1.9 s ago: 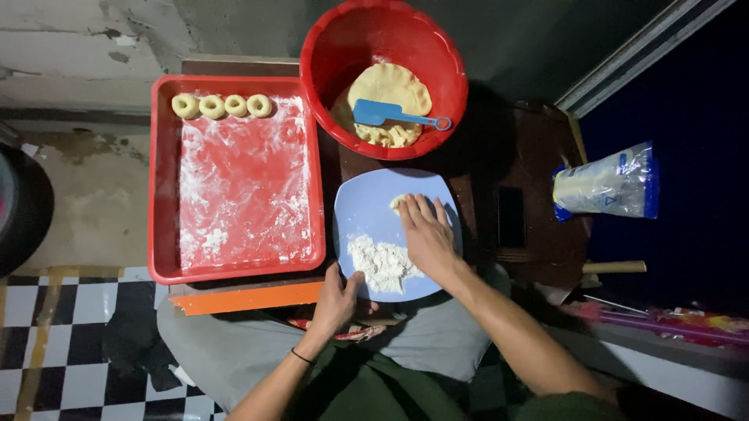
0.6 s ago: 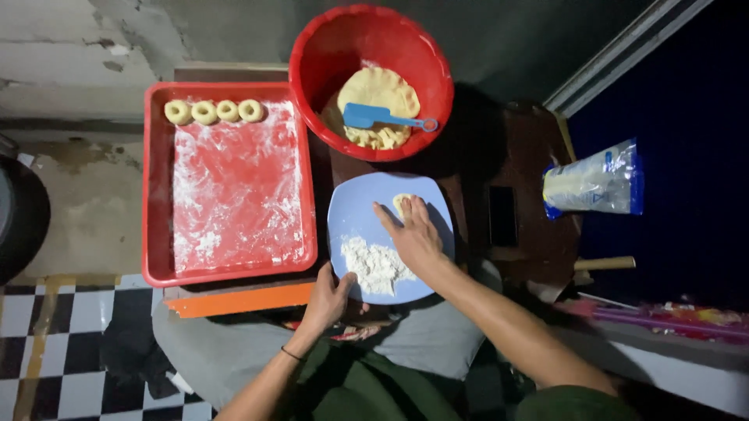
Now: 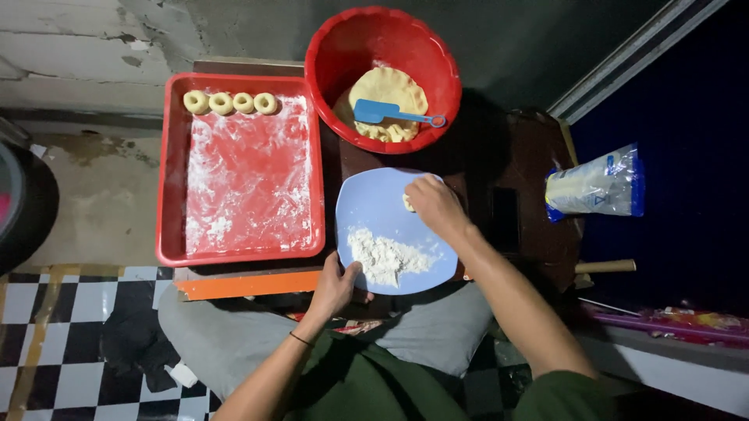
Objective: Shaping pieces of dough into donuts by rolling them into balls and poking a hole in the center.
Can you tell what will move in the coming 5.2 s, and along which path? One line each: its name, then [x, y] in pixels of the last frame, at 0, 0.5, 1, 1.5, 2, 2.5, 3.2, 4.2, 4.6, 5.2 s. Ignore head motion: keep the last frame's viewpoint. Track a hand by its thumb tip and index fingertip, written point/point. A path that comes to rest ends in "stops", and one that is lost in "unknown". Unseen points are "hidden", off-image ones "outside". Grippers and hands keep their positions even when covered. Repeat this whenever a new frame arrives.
small piece of pale dough: [408, 202] [411, 195] [413, 203] [414, 201] [413, 199] [407, 198] [410, 209] [410, 223] [415, 214] [407, 208]
right hand: [409, 197]/[406, 195] [423, 210]/[410, 194] [411, 194]/[420, 196] [415, 227]/[396, 195] [418, 211]/[425, 209] [417, 224]/[410, 193] [412, 207]/[412, 205] [420, 237]/[410, 219] [426, 218]/[413, 211] [406, 206]/[406, 193]

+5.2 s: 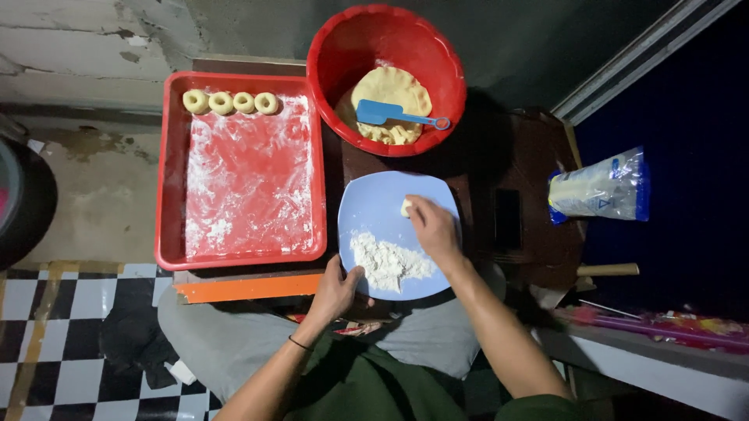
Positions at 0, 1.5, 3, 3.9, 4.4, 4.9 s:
right hand: [406, 205]/[406, 192] [381, 192]/[391, 166] [403, 202]/[404, 179] [391, 201]/[394, 175] [384, 211]/[384, 185] [388, 220]/[386, 193]

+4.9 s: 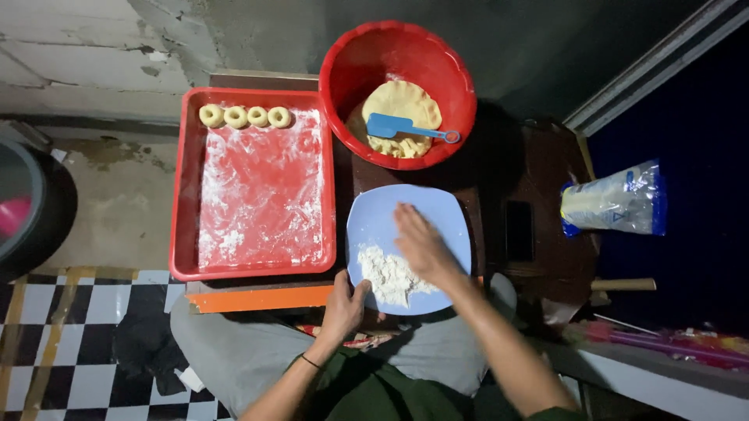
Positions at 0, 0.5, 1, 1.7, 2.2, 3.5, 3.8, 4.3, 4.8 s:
right hand: [397, 235]/[395, 207] [408, 221]/[410, 195] [415, 208]/[416, 187] [394, 234]/[389, 209] [409, 227]/[402, 205] [417, 215]/[420, 190] [399, 232]/[394, 208] [413, 222]/[414, 197] [417, 214]/[423, 192]

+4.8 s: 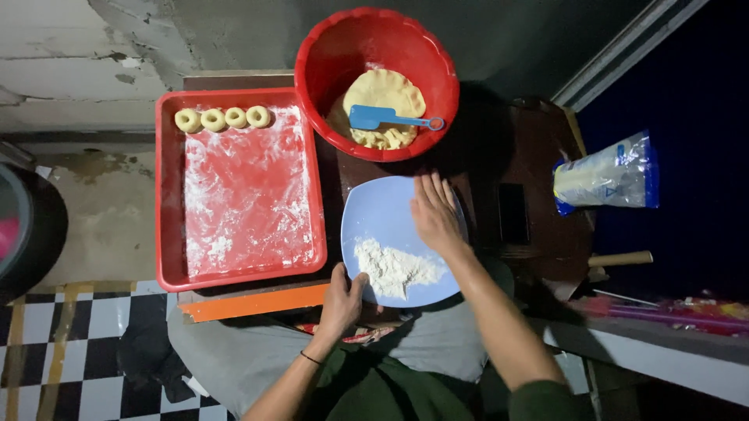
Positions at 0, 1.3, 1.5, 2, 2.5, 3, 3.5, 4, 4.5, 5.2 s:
small piece of pale dough: hidden hidden hidden hidden hidden [402, 216] hidden hidden hidden [417, 225]
right hand: [409, 204]/[414, 182] [404, 203]/[414, 182] [381, 210]/[382, 186] [399, 236]/[389, 218] [396, 233]/[393, 205] [401, 222]/[396, 198] [406, 216]/[405, 194] [412, 201]/[413, 180] [399, 204]/[408, 179] [414, 223]/[406, 207]

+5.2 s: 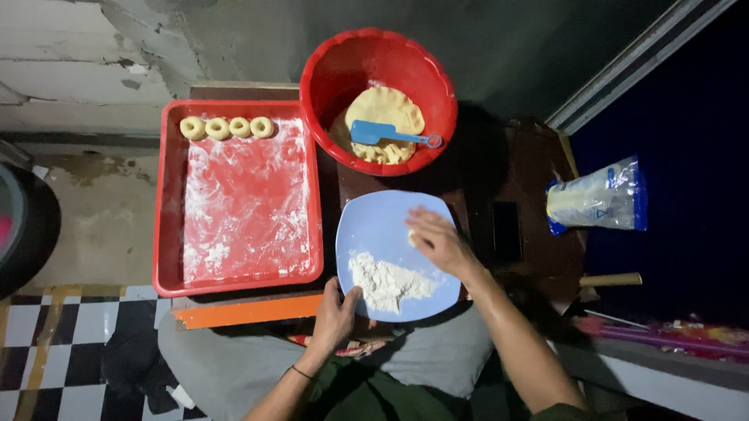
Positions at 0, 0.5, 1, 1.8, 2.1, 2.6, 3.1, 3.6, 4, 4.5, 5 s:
right hand: [410, 236]/[402, 220] [407, 220]/[405, 198] [399, 209]/[407, 192] [407, 210]/[414, 188] [398, 230]/[396, 205] [400, 216]/[401, 192] [392, 214]/[391, 191] [383, 222]/[384, 196] [390, 220]/[394, 195] [381, 229]/[386, 202] [385, 238]/[385, 211]

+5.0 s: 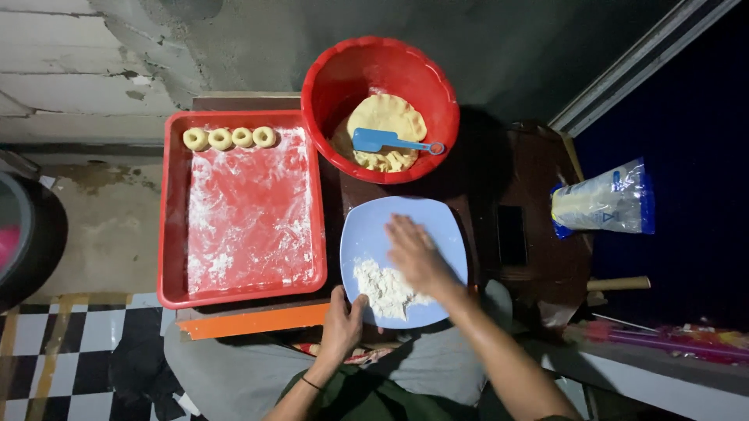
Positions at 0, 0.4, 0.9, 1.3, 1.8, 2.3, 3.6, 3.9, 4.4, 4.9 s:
small piece of pale dough: hidden hidden hidden hidden [417, 239] [422, 238] [430, 268] [425, 270] [419, 269] [425, 266]
left hand: [362, 298]/[355, 295] [361, 298]/[355, 298] [362, 297]/[355, 297] [362, 300]/[355, 299] [365, 296]/[356, 297] [379, 279]/[379, 273] [431, 279]/[427, 257] [429, 278]/[425, 258] [425, 274]/[421, 257] [418, 268]/[421, 258]
right hand: [389, 246]/[388, 220] [381, 247]/[385, 216] [394, 243]/[396, 215] [387, 253]/[384, 228] [436, 233]/[434, 215] [426, 242]/[426, 226] [442, 282]/[443, 252] [440, 280]/[438, 258] [437, 273]/[438, 255] [437, 270]/[441, 253]

